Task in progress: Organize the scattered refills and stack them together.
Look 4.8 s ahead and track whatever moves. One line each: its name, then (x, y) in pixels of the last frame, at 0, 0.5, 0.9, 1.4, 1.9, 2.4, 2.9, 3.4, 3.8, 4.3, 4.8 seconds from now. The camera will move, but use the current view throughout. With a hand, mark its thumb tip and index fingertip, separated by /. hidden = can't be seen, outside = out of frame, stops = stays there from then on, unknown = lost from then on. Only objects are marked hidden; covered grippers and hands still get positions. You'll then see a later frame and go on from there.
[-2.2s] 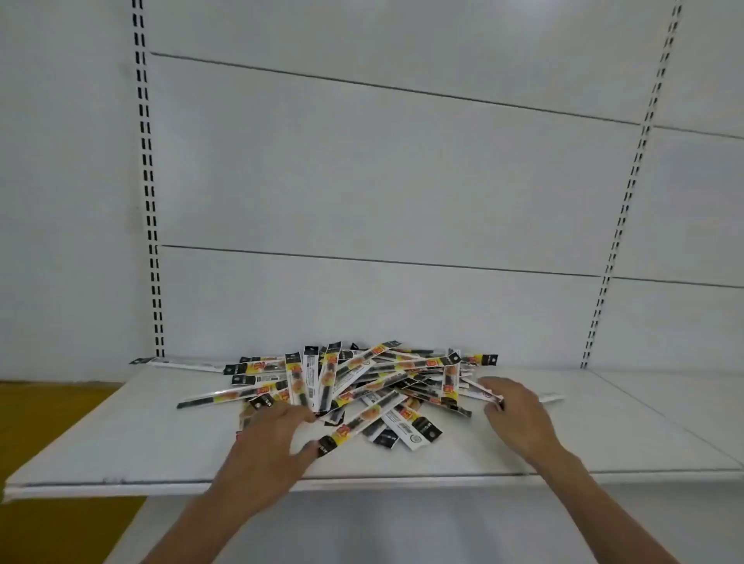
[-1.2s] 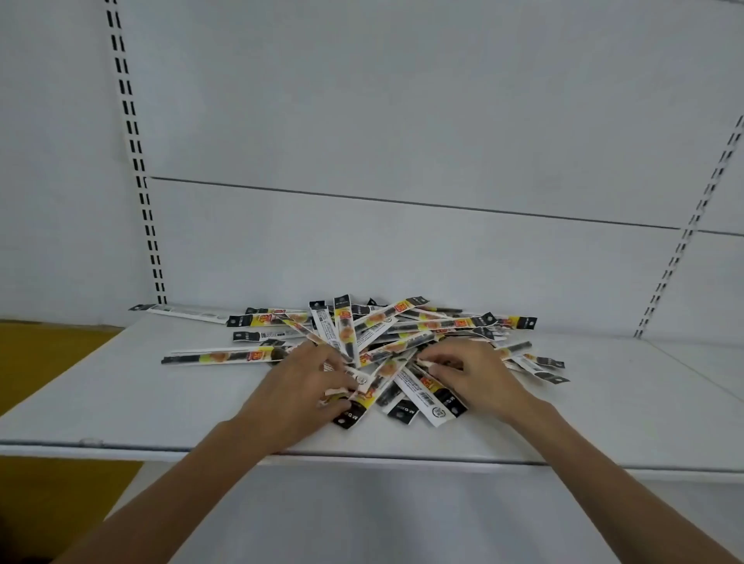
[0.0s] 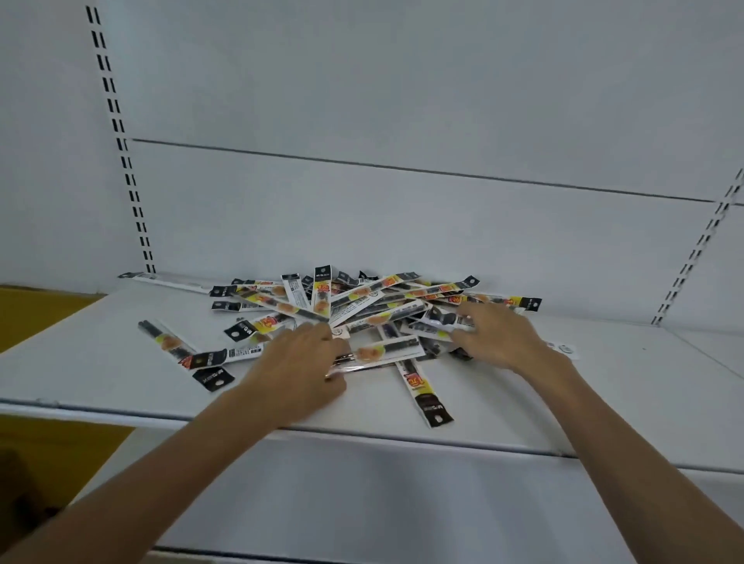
pile of packaged pen refills: (366, 316) (354, 317) (343, 312) (329, 318) (315, 314) (309, 316) (299, 319) (317, 323) (316, 326) (299, 327) (296, 329)
left hand: (346, 362)/(356, 338) (315, 377)/(329, 362) (313, 375)/(332, 360) (278, 377)/(292, 329) (249, 365)/(272, 309) (225, 364)/(249, 299) (244, 370)/(268, 289) (256, 373)/(276, 315) (259, 375)/(265, 324) (257, 366)/(262, 317) (261, 365)/(277, 317)
right hand: (454, 326)/(453, 310) (383, 381)/(408, 364) (461, 315)/(470, 323) (331, 386)/(347, 350) (394, 333)/(395, 315) (323, 283)/(338, 291) (239, 327)/(241, 310) (336, 321)/(288, 280) (307, 315)/(281, 300) (311, 282)/(301, 267) (284, 245)/(284, 239)

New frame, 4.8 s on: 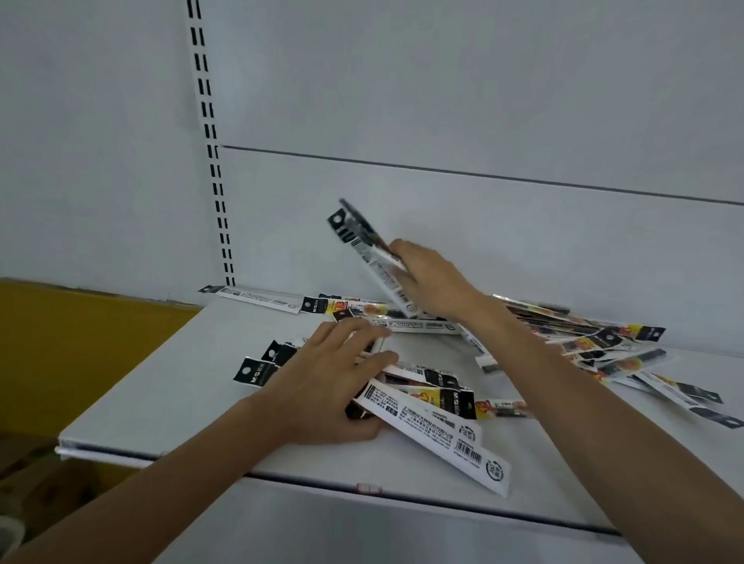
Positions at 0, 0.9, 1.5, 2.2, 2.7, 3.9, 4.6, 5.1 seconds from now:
pile of packaged pen refills: (413, 366) (443, 349) (440, 351) (434, 350) (429, 359) (398, 366) (406, 378) (424, 377)
single packaged pen refill: (252, 298) (252, 298) (252, 298) (252, 298) (252, 298) (252, 298) (198, 306) (403, 346)
left hand: (388, 414)/(396, 354) (429, 380)/(413, 319) (427, 401)/(404, 367) (423, 407)/(422, 326) (441, 421)/(436, 343) (339, 268)/(350, 267) (272, 273)/(270, 266) (477, 341)/(462, 325)
right hand: (390, 267)/(386, 259) (537, 358)/(518, 342) (506, 352)/(522, 300) (529, 346)/(545, 332) (530, 300)/(528, 289) (422, 296)/(412, 294) (487, 263)/(481, 261) (582, 350)/(573, 356)

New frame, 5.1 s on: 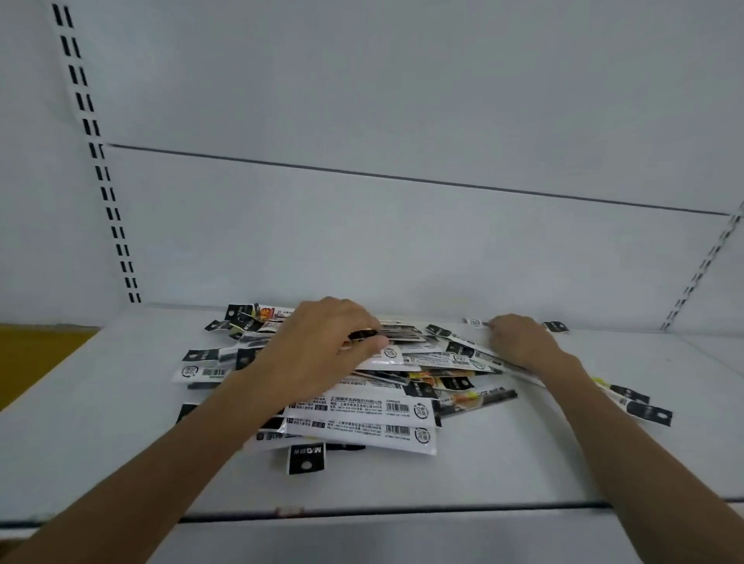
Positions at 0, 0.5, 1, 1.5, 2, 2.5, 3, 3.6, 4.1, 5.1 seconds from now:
pile of packaged pen refills: (355, 381) (316, 374) (342, 383) (322, 379) (331, 374) (330, 369) (325, 371) (316, 376) (306, 373) (305, 388)
left hand: (395, 343)/(384, 327) (444, 416)/(434, 385) (405, 342)/(398, 326) (221, 280)/(201, 258) (195, 310)/(214, 313) (260, 316)/(251, 321) (220, 285)/(229, 292) (256, 286)/(248, 263) (287, 447)/(283, 461) (138, 251)/(149, 252)
right hand: (498, 339)/(491, 345) (515, 377)/(510, 335) (529, 353)/(539, 345) (307, 347)/(305, 307) (483, 321)/(474, 320) (391, 334)/(390, 332) (390, 314)/(403, 307) (386, 307)/(398, 287) (296, 372)/(292, 332) (244, 349)/(245, 309)

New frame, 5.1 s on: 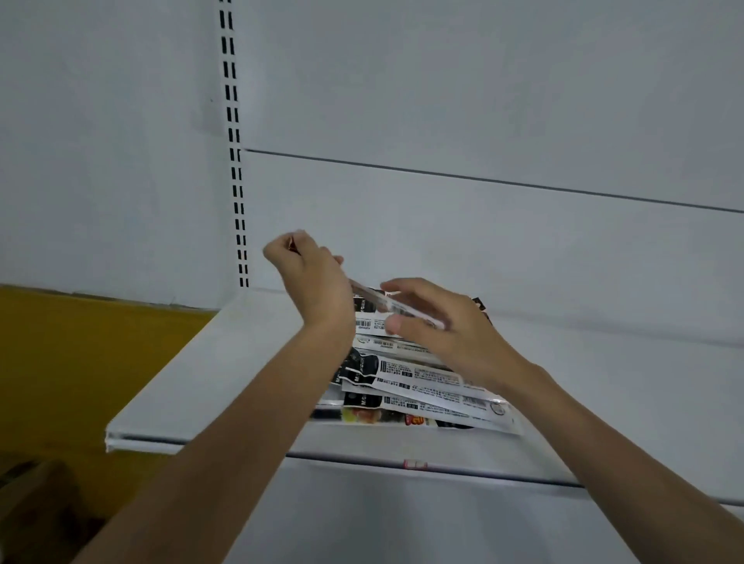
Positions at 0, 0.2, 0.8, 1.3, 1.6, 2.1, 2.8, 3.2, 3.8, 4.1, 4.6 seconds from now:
pair of packaged pen refills: hidden hidden (385, 320) (351, 273) (388, 284) (384, 290) (390, 263) (348, 279) (353, 287) (404, 288) (668, 347)
small bunch of packaged pen refills: hidden hidden hidden hidden hidden hidden hidden (405, 329) (438, 303) (479, 292) outside
left hand: (293, 233)/(306, 234) (344, 256)/(339, 252) (394, 319)/(379, 349) (343, 246)/(363, 257) (410, 247)/(402, 284) (388, 251)/(384, 290) (392, 246)/(399, 260) (366, 284)/(350, 272) (368, 298)/(368, 280) (419, 287)/(403, 307) (684, 347)/(648, 367)
right hand: (383, 319)/(375, 287) (424, 319)/(406, 303) (430, 308)/(426, 302) (424, 318)/(409, 309) (415, 299)/(394, 255) (396, 296)/(390, 278) (389, 270)/(394, 288) (411, 334)/(400, 314) (449, 292)/(429, 305) (485, 308)/(486, 261) outside

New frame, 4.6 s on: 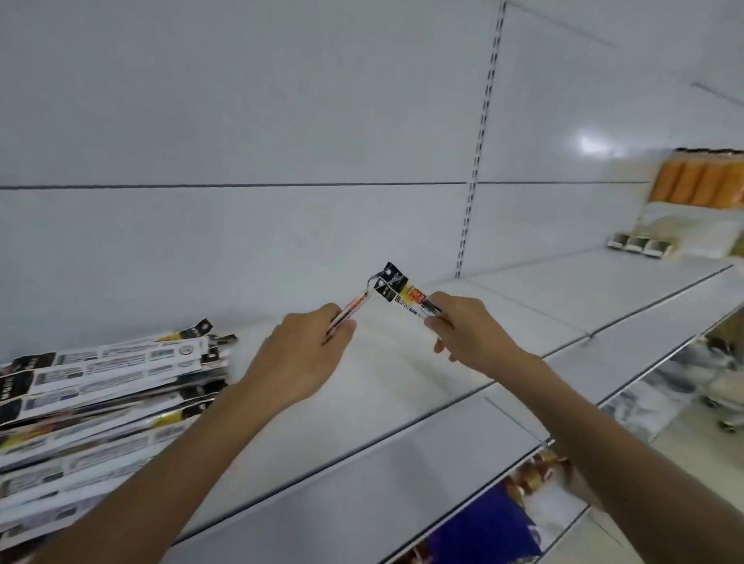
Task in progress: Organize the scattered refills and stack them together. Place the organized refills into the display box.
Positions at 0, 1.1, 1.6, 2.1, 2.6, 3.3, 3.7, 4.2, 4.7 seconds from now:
pair of packaged pen refills: (343, 317) (702, 259) (718, 247) (716, 233) (672, 227) (682, 229) (718, 209) (722, 196) (719, 199)
small bunch of packaged pen refills: (421, 305) outside outside outside (689, 224) (685, 225) (718, 212) (742, 172) hidden
yellow and white display box: (660, 248) (660, 248) (660, 248) (660, 248) (660, 248) (681, 245) (707, 230) (717, 230) (706, 229)
left hand: (353, 313)/(335, 340) (709, 260)/(691, 271) (724, 248)/(708, 259) (722, 232)/(715, 240) (676, 227)/(675, 234) (686, 237)/(687, 233) (733, 215)/(711, 203) (732, 209)/(722, 196) (727, 206)/(711, 199)
right hand: (430, 315)/(424, 317) outside outside outside (698, 227)/(694, 227) (694, 242)/(685, 231) (716, 223)/(708, 217) (735, 175)/(731, 186) (735, 182)/(724, 181)

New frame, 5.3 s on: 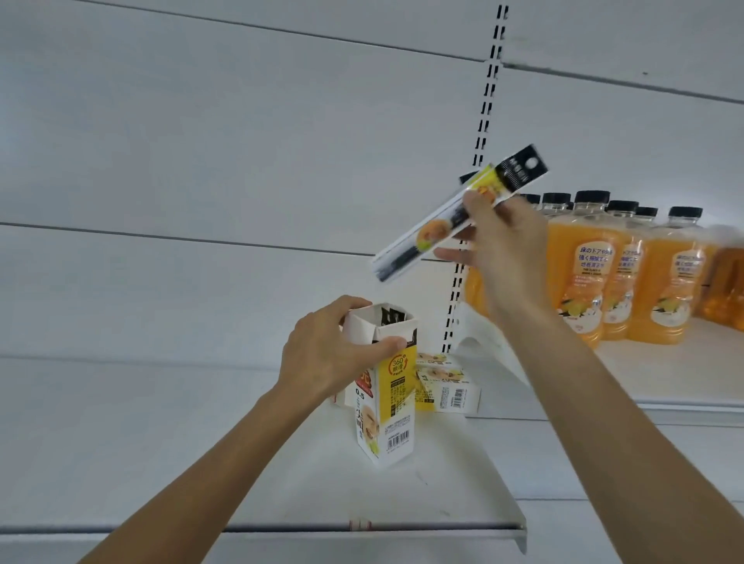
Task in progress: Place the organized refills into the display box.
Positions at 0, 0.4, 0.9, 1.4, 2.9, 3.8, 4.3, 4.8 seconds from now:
pair of packaged pen refills: (453, 217) (397, 286) hidden hidden hidden hidden hidden hidden
yellow and white display box: (385, 384) (391, 391) (368, 385) (264, 396) hidden outside outside outside
pair of yellow and white display boxes: (436, 385) (436, 385) (436, 385) (396, 380) outside outside outside outside
left hand: (404, 332)/(375, 305) (407, 338)/(350, 275) (366, 383)/(307, 352) (266, 369)/(262, 360) unknown
right hand: (467, 192)/(458, 196) (381, 272)/(391, 269) (368, 394)/(365, 335) (402, 415)/(400, 370) outside outside outside outside

